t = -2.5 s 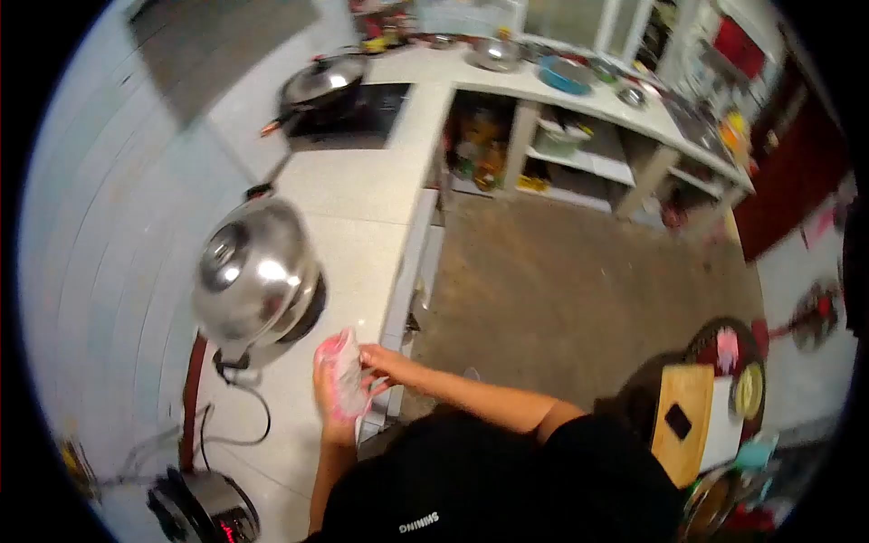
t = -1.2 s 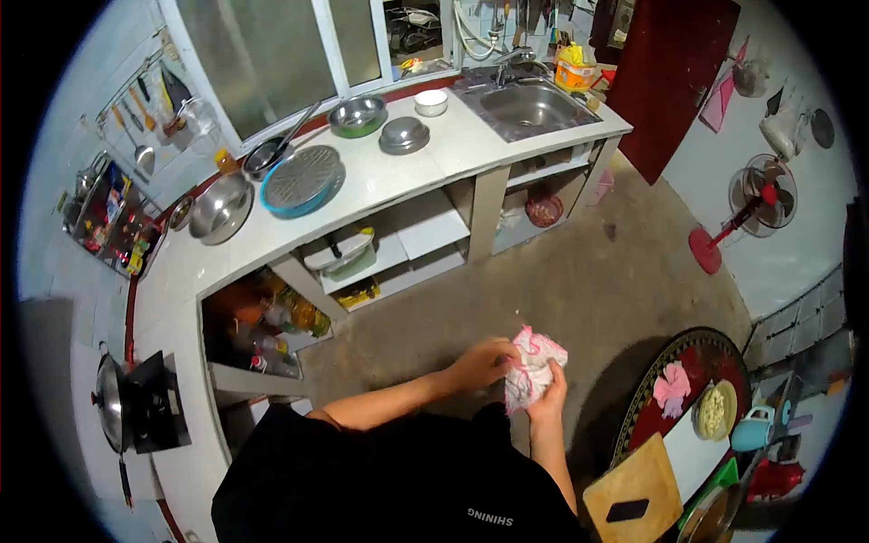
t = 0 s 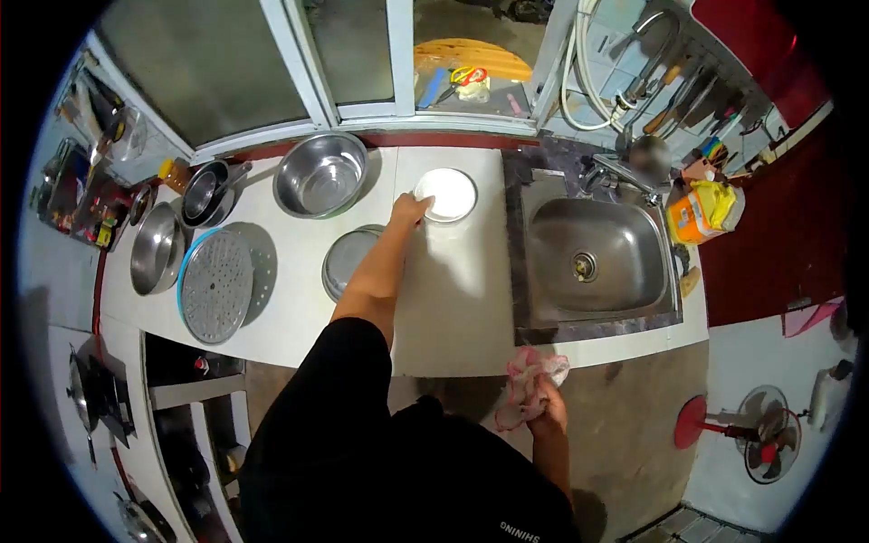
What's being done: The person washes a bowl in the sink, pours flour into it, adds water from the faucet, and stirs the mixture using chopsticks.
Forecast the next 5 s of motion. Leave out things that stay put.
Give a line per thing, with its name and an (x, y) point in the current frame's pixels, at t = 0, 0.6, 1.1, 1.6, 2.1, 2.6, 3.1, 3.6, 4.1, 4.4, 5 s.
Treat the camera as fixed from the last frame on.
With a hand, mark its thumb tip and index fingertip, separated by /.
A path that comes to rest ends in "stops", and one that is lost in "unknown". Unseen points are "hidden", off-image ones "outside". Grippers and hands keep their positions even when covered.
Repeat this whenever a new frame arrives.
pink-edged white cloth: (530, 384) (497, 341) (449, 295) stops
white ceramic bowl: (445, 194) (444, 194) (523, 194) (651, 235) (652, 221) (644, 231) (618, 232) (653, 246) (704, 258) (622, 263) (422, 519)
pair of wooden chopsticks: hidden hidden hidden hidden hidden hidden hidden hidden (757, 170) (719, 275) (487, 475)
faucet lever handle: hidden hidden (654, 192) (645, 173) (640, 168) (624, 173) (668, 168) (668, 168) hidden hidden hidden
left hand: (429, 201)/(418, 210) (414, 188)/(412, 188) (498, 206)/(491, 205) (612, 258)/(603, 251) (618, 232)/(610, 235) (615, 240)/(610, 246) (597, 246)/(602, 214) (635, 247)/(646, 232) (649, 250)/(667, 230) (586, 255)/(570, 237) (422, 511)/(412, 489)
right hand: (543, 377)/(532, 367) (496, 331)/(489, 324) (562, 289)/(553, 293) (624, 183)/(622, 193) (624, 178)/(619, 190) (611, 183)/(608, 173) (727, 178)/(720, 174) (717, 156)/(720, 152) (776, 173)/(775, 167) (747, 251)/(744, 252) (491, 480)/(485, 483)

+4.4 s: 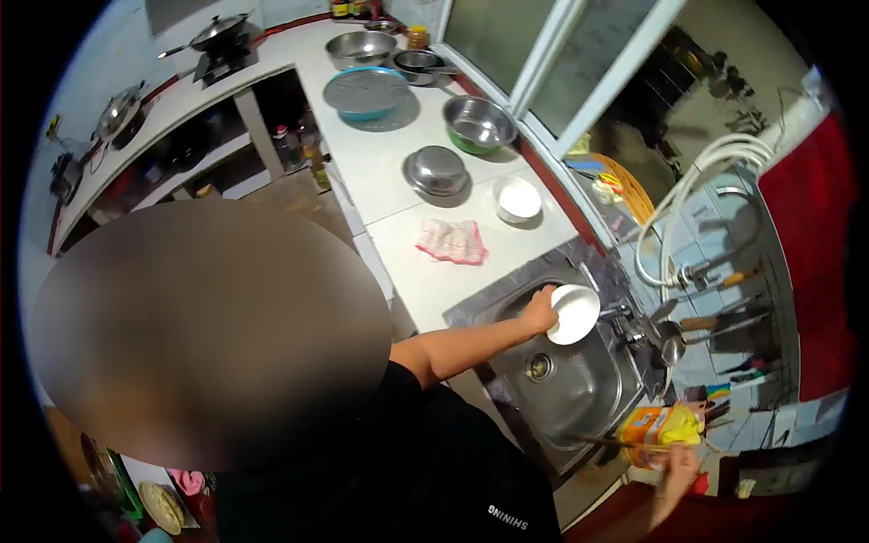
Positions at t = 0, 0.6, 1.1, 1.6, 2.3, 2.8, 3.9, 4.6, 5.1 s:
white ceramic bowl: (572, 314) (284, 251) (199, 236) (214, 204) (225, 202) (231, 205) (243, 197) stops
pair of wooden chopsticks: (633, 445) (324, 293) (206, 244) (217, 203) (227, 202) (232, 205) (246, 198) (242, 191) (237, 197)
flour-dusted metal bowl: hidden hidden hidden hidden hidden hidden hidden (369, 182) (348, 161)
left hand: (554, 313)/(557, 292) (265, 261)/(282, 252) (185, 241)/(204, 239) (204, 203)/(214, 209) (214, 203)/(224, 206) (221, 203)/(231, 210) (235, 194)/(243, 202) (231, 189)/(240, 195) (228, 196)/(237, 201)
right hand: (677, 447)/(673, 448) (320, 300)/(312, 303) (210, 252)/(209, 266) (334, 169)/(322, 177) (355, 172)/(346, 170) (390, 174)/(385, 174) (368, 166)/(364, 173) (374, 183)/(368, 189) (355, 164)/(350, 168)

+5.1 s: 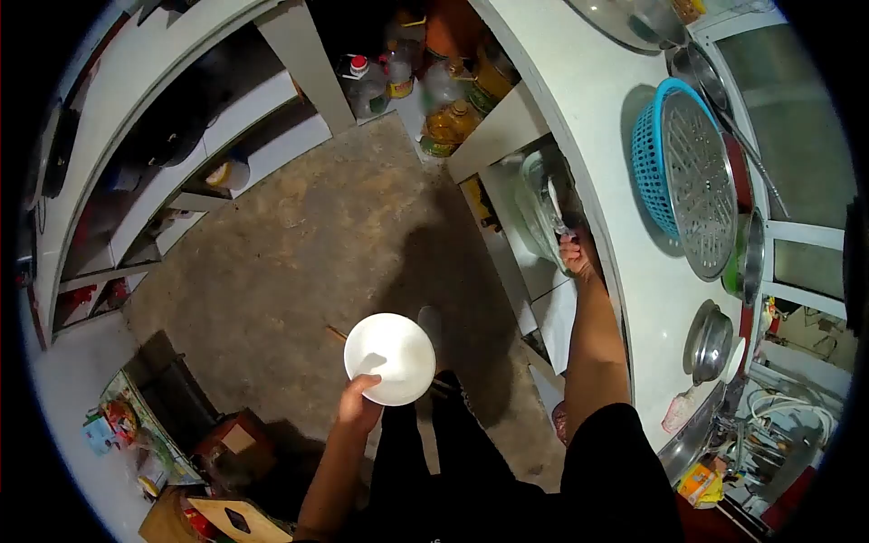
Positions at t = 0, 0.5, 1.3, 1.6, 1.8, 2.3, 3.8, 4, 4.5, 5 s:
white ceramic bowl: (390, 358) (395, 394) (351, 433) (317, 488) (339, 521) outside (362, 389) (364, 359) (377, 316) (387, 308)
pair of wooden chopsticks: (387, 360) (390, 395) (356, 453) (323, 506) (328, 528) outside (361, 421) (362, 385) (370, 341) (379, 322)
flour-dusted metal bowl: (561, 210) (561, 214) (508, 305) (533, 390) (504, 528) hidden (561, 254) (562, 226) (542, 200) (535, 195)
left hand: (373, 379)/(379, 354) (379, 418)/(380, 390) (334, 474)/(337, 429) (312, 525)/(312, 475) outside/(320, 493) outside (343, 434)/(340, 385) (348, 405)/(343, 362) (361, 356)/(364, 320) (375, 342)/(372, 311)
right hand: (575, 224)/(569, 234) (569, 238)/(562, 239) (513, 348)/(506, 337) (555, 433)/(539, 412) (570, 541)/(562, 511) unknown

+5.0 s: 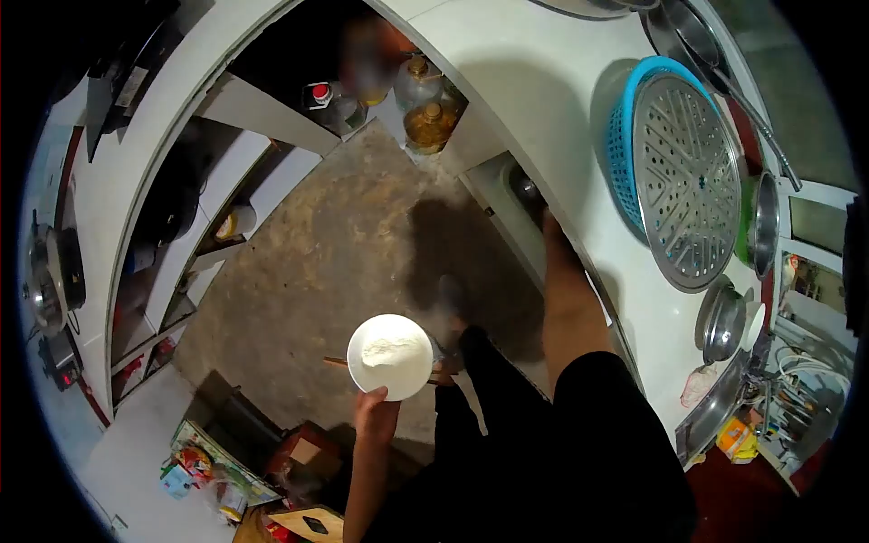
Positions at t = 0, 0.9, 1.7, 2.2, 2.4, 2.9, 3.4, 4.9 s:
white ceramic bowl: (390, 357) (401, 374) (384, 481) outside outside (409, 532) (404, 448) (445, 382)
pair of wooden chopsticks: (386, 371) (396, 391) (372, 494) outside outside (407, 534) (410, 468) (450, 398)
flour-dusted metal bowl: (525, 189) (533, 202) (451, 507) outside outside (459, 540) (550, 286) hidden
left hand: (383, 392)/(379, 359) (392, 409)/(390, 371) (380, 508)/(366, 470) outside/(382, 529) outside/(383, 535) outside/(394, 518) (397, 479)/(386, 442) (438, 430)/(427, 386)
right hand: (563, 185)/(550, 185) (574, 215)/(560, 215) (511, 518)/(498, 497) outside outside outside/(489, 527) (552, 303)/(540, 311) (541, 242)/(537, 243)

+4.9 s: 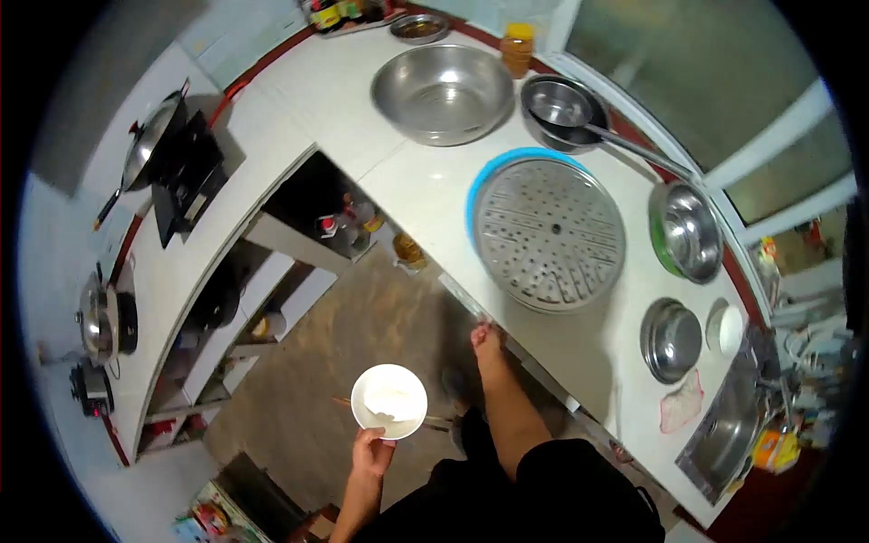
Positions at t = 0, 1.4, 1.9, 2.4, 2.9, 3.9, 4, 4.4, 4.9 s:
white ceramic bowl: (388, 402) (745, 473) (764, 452) (764, 440) (764, 436) (773, 466) (771, 474) (751, 495) (737, 514)
pair of wooden chopsticks: (392, 414) (733, 486) (753, 463) (756, 449) (756, 442) (762, 475) (748, 467) (774, 471) hidden
faucet lever handle: hidden (788, 429) (795, 423) (790, 409) (786, 406) hidden hidden hidden hidden
left hand: (380, 432)/(379, 407) (738, 486)/(736, 470) (760, 461)/(757, 451) (760, 448)/(758, 438) (760, 444)/(757, 433) (765, 481)/(766, 464) (764, 488)/(765, 471) (752, 502)/(745, 487) (748, 509)/(739, 493)
right hand: (488, 318)/(485, 319) (750, 462)/(741, 471) (774, 418)/(785, 409) (776, 403)/(780, 394) (772, 399)/(777, 390) (760, 472)/(758, 462) (759, 472)/(759, 461) (779, 484)/(779, 480) unknown

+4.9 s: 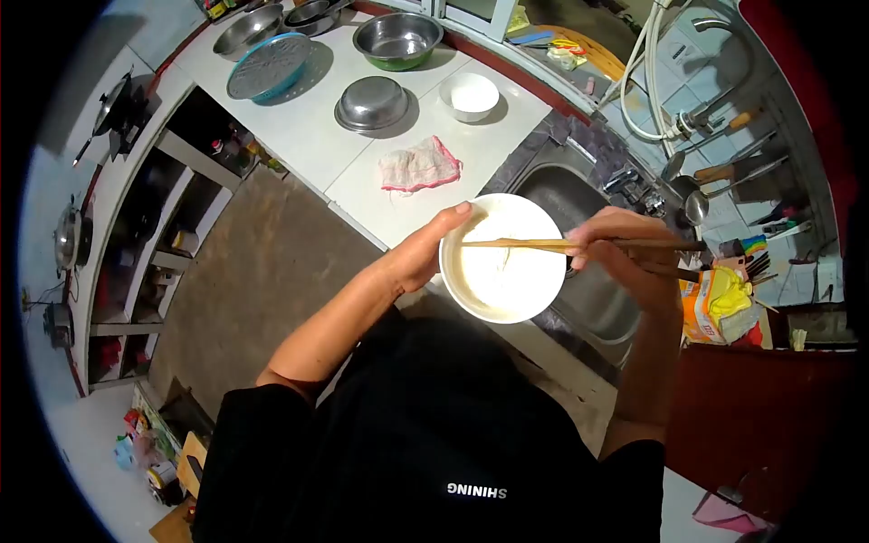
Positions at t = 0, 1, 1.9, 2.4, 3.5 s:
white ceramic bowl: (502, 258) (513, 234) (510, 246) (518, 274) (345, 250)
pair of wooden chopsticks: (581, 244) (618, 241) (604, 246) (606, 220) (357, 179)
left hand: (466, 199)/(489, 217) (480, 180)/(496, 199) (453, 202)/(507, 217) (455, 233)/(515, 244) (290, 227)/(350, 219)
right hand: (597, 245)/(581, 235) (613, 235)/(600, 235) (588, 238)/(574, 239) (596, 197)/(578, 207) (332, 173)/(344, 191)

